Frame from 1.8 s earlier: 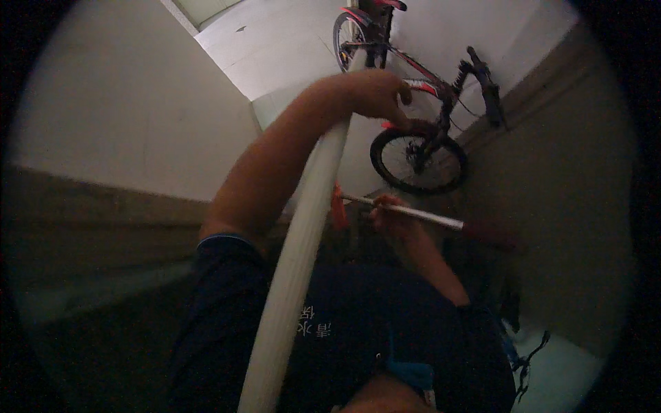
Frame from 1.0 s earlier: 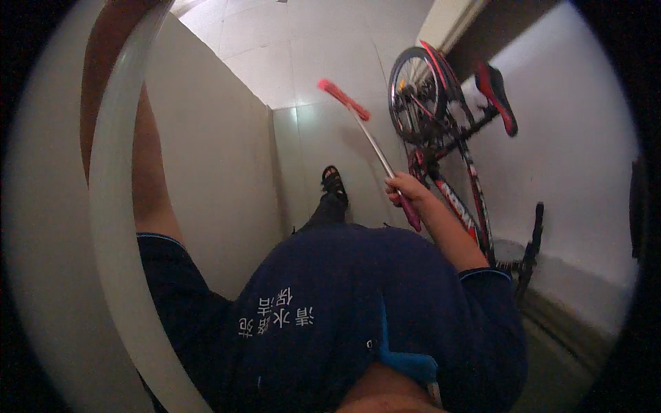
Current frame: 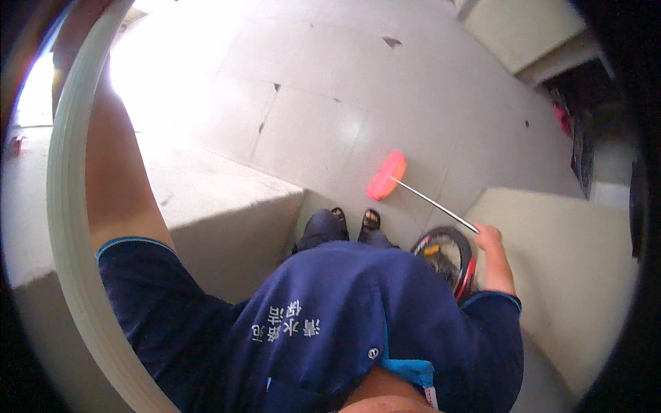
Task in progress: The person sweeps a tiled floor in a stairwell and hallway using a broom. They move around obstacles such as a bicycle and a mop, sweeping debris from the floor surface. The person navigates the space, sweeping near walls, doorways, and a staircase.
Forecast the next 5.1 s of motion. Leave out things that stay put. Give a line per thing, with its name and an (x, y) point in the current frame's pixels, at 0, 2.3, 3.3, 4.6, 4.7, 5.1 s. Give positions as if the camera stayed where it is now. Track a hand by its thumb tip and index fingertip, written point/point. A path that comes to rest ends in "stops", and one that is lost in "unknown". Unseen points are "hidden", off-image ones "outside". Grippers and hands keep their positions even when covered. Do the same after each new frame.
red broom with metal handle: (429, 200) (183, 9) (144, 65) (108, 81) (108, 75) (110, 40)
string mop with white handle: (67, 186) hidden (125, 114) hidden hidden hidden
right hand: (477, 234)/(474, 227) outside (150, 42)/(151, 45) (112, 64)/(113, 65) (113, 58)/(114, 59) (109, 31)/(110, 31)

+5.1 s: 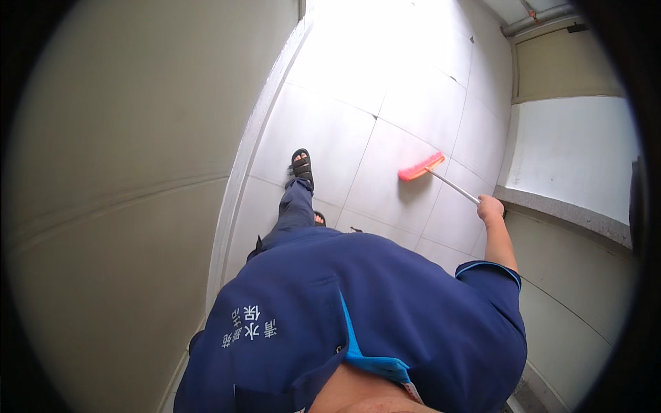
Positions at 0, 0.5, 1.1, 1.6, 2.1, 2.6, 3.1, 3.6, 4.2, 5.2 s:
red broom with metal handle: (452, 185) (345, 77) (457, 15) outside outside outside outside outside outside outside
left hand: (237, 277)/(236, 279) (284, 58)/(284, 62) (298, 87)/(297, 91) outside outside outside outside outside outside outside
right hand: (479, 205)/(478, 200) (396, 92)/(392, 92) (485, 23)/(486, 25) outside outside outside outside outside outside outside

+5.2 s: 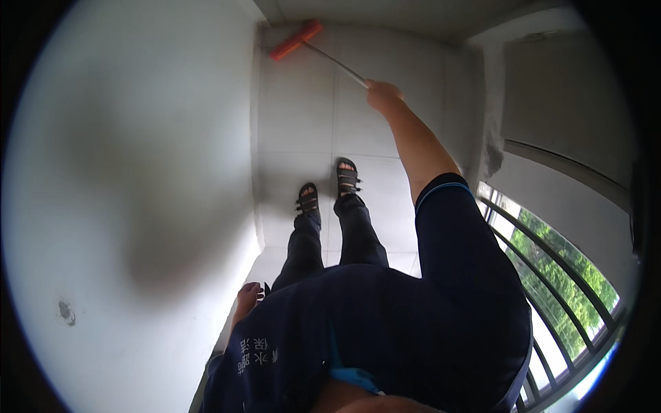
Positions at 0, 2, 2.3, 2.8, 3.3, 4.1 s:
red broom with metal handle: (335, 61) (505, 107) (488, 145) (411, 329) (410, 332) (354, 390)
left hand: (257, 284)/(258, 284) (370, 195)/(362, 197) (365, 190)/(358, 191) (348, 211)/(344, 207) (286, 262)/(283, 256) (395, 335)/(394, 328)
right hand: (373, 97)/(371, 91) (516, 148)/(515, 141) (489, 198)/(491, 191) (397, 364)/(399, 360) (381, 359)/(385, 355) (337, 404)/(338, 403)

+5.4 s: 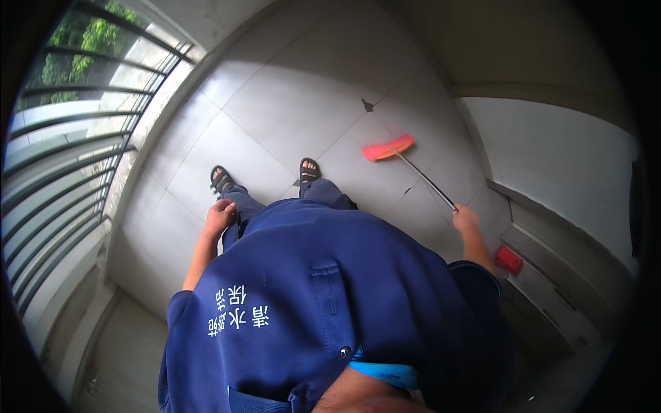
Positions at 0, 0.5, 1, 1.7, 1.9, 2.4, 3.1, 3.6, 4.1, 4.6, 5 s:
red broom with metal handle: (424, 179) (348, 76) (441, 129) outside (409, 36) (489, 108) (467, 120) (493, 220) (489, 168) (489, 273) (480, 234)
left hand: (230, 205)/(230, 204) (251, 181)/(250, 183) (263, 123)/(262, 129) (324, 122)/(319, 130) (342, 110)/(337, 117) (358, 71)/(353, 78) (366, 96)/(358, 100) (376, 169)/(368, 168) (369, 234)/(361, 231) (409, 288)/(403, 288) (420, 300)/(415, 298)
right hand: (453, 212)/(453, 204) (392, 118)/(388, 110) (476, 163)/(475, 162) (398, 18)/(394, 14) (446, 73)/(441, 64) (519, 140)/(518, 137) (486, 167)/(487, 160) (501, 252)/(503, 249) (493, 192)/(492, 190) (496, 294)/(495, 293) (487, 261)/(487, 255)

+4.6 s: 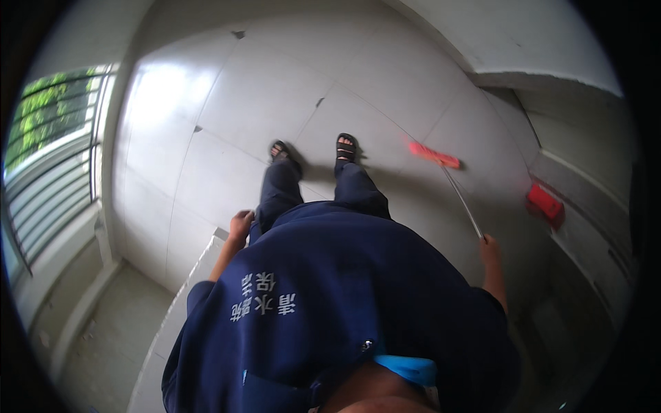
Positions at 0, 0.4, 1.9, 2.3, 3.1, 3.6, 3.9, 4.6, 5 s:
red broom with metal handle: (462, 198) (369, 108) (371, 213) (487, 278) (491, 215) (540, 218) (531, 154) (557, 217) (557, 148)
left hand: (253, 212)/(253, 213) (270, 231)/(272, 230) (301, 290)/(301, 287) (359, 271)/(355, 268) (416, 234)/(410, 233) (469, 196)/(462, 194) (510, 212)/(504, 210) (515, 167)/(508, 165) (539, 130)/(532, 129)
right hand: (481, 240)/(482, 239) (416, 161)/(417, 152) (413, 245)/(411, 234) (497, 299)/(499, 296) (504, 256)/(505, 250) (545, 253)/(545, 249) (532, 187)/(531, 182) (561, 249)/(561, 246) (560, 177)/(558, 172)

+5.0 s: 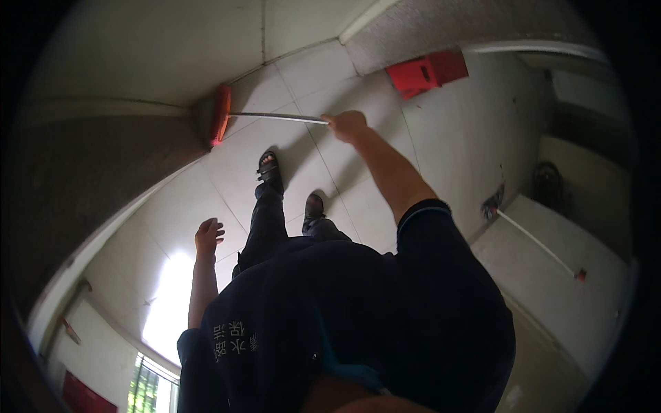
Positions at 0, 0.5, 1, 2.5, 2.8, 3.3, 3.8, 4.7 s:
red broom with metal handle: (279, 117) (428, 175) (429, 148) (447, 209) (459, 245) (368, 319) (477, 259) (457, 297)
left hand: (215, 222)/(217, 221) (232, 198)/(232, 198) (316, 189)/(308, 188) (434, 105)/(427, 102) (450, 133)/(445, 130) (436, 176)/(430, 169) (454, 173)/(449, 168) (460, 240)/(456, 234)
right hand: (330, 126)/(325, 119) (458, 209)/(458, 204) (444, 185)/(442, 179) (446, 199)/(444, 202) (440, 256)/(437, 252) (363, 313)/(361, 318) (467, 267)/(465, 266) (457, 292)/(456, 295)

